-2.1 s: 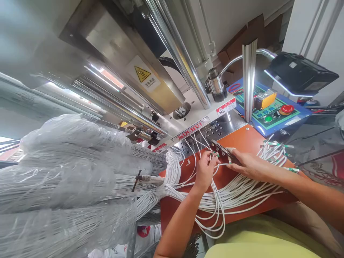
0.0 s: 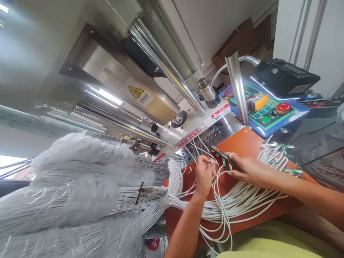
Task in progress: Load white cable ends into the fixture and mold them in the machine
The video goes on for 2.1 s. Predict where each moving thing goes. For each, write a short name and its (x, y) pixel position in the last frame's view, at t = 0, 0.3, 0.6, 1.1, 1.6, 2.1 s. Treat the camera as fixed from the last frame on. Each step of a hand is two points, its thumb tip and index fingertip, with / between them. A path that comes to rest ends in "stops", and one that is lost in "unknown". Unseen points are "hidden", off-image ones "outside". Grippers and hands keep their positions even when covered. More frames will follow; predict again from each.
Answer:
right hand: (230, 170)/(225, 157) (230, 170)/(227, 159) (230, 170)/(227, 159) (230, 170)/(227, 160) (230, 171)/(231, 165) (230, 171)/(229, 162)

